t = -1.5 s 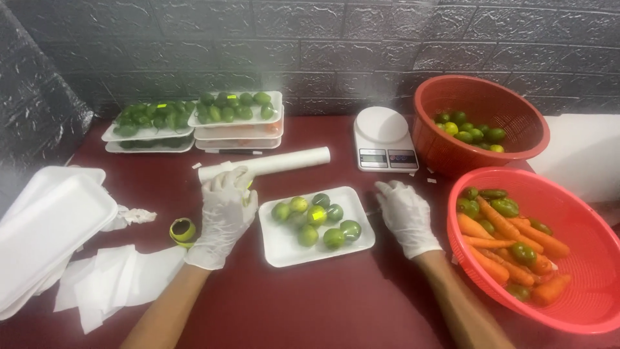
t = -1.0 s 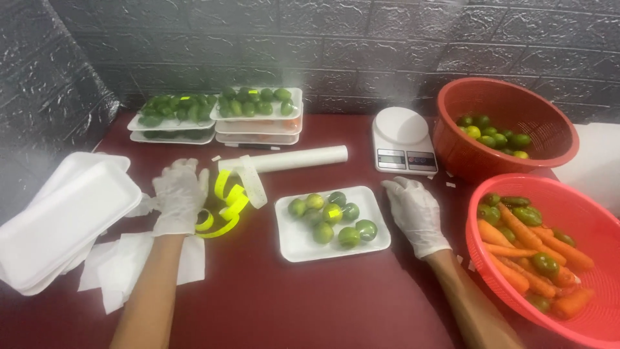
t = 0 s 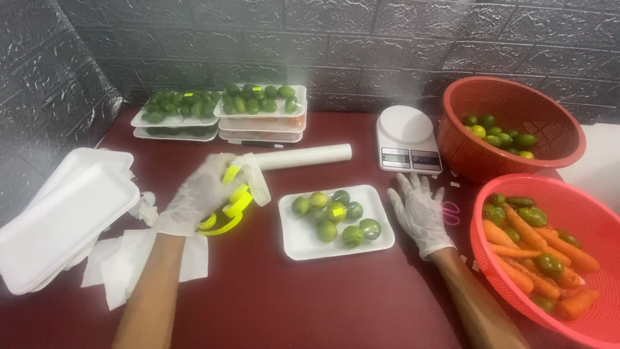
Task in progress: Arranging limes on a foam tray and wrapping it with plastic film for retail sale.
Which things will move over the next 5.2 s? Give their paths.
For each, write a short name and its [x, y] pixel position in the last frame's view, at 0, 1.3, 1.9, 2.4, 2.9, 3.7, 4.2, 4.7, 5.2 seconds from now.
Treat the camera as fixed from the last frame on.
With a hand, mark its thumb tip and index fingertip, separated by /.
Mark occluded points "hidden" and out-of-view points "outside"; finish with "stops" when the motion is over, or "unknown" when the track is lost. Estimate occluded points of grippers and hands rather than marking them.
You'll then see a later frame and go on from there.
roll of neon yellow price labels: [229, 202] [193, 181] [201, 192] stops
white roll of plastic film: [287, 158] [287, 158] [292, 177] [291, 172] [291, 172] [281, 166] [271, 167] stops
black marker with white end: [257, 144] [257, 144] [257, 144] [257, 144] [257, 144] [270, 143] [320, 193] [342, 257] [382, 211]
left hand: [248, 171]/[237, 160] [254, 170]/[244, 147] [247, 167]/[246, 160] [261, 168]/[258, 152] [273, 155]/[274, 141] [260, 149]/[264, 147] [288, 207]/[299, 193] [320, 257]/[332, 253] [290, 201]/[284, 180]
right hand: [390, 193]/[398, 176] [379, 189]/[375, 183] [376, 190]/[372, 185] [374, 190]/[369, 185] [375, 190]/[370, 186] [374, 188]/[369, 183] [377, 190]/[377, 179] [327, 271]/[303, 229] [369, 210]/[353, 200]

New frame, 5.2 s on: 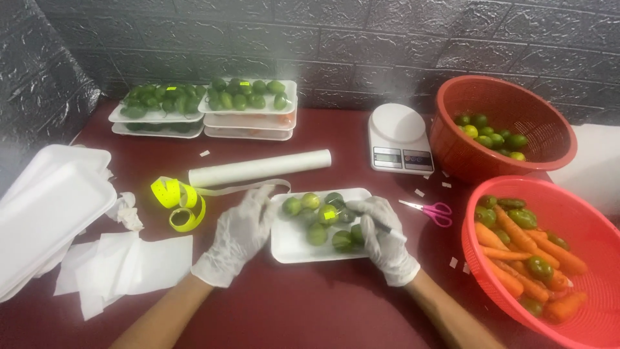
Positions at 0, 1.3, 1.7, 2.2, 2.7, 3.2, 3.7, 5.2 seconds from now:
foam tray of limes with yellow sticker: [323, 226] [316, 237] stops
black marker with white end: [376, 223] [370, 213] [370, 214] [368, 209] [369, 212] stops
left hand: [280, 206]/[273, 182] [284, 208]/[281, 212] stops
right hand: [362, 217]/[345, 205] [333, 218]/[332, 211] [331, 218]/[330, 214] [328, 219]/[331, 215] [334, 215]/[331, 214] [331, 223]/[334, 218] stops

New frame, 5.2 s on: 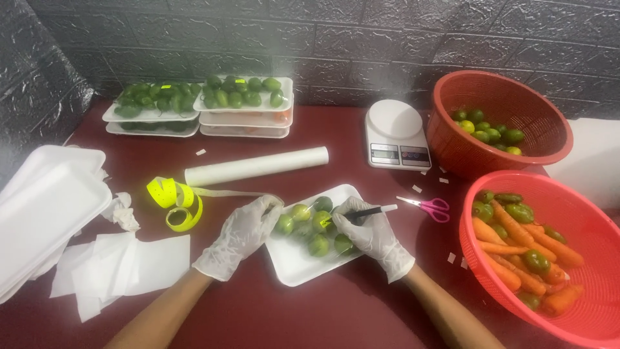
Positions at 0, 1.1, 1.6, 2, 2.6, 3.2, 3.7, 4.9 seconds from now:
black marker with white end: [363, 213] [365, 210] [368, 210] [365, 212] [371, 217] [355, 231] [336, 239] [267, 194]
left hand: [281, 209]/[281, 208] [281, 209]/[281, 207] [281, 210]/[280, 207] [282, 210]/[280, 207] [264, 206]/[267, 173] [291, 217]/[287, 186] [308, 228]/[305, 196] [274, 212]/[258, 239]
right hand: [331, 219]/[334, 219] [333, 216]/[336, 218] [332, 218]/[335, 221] [333, 216]/[336, 217] [339, 211]/[343, 201] [333, 224]/[330, 213] [318, 238]/[316, 232] [352, 195]/[358, 198]

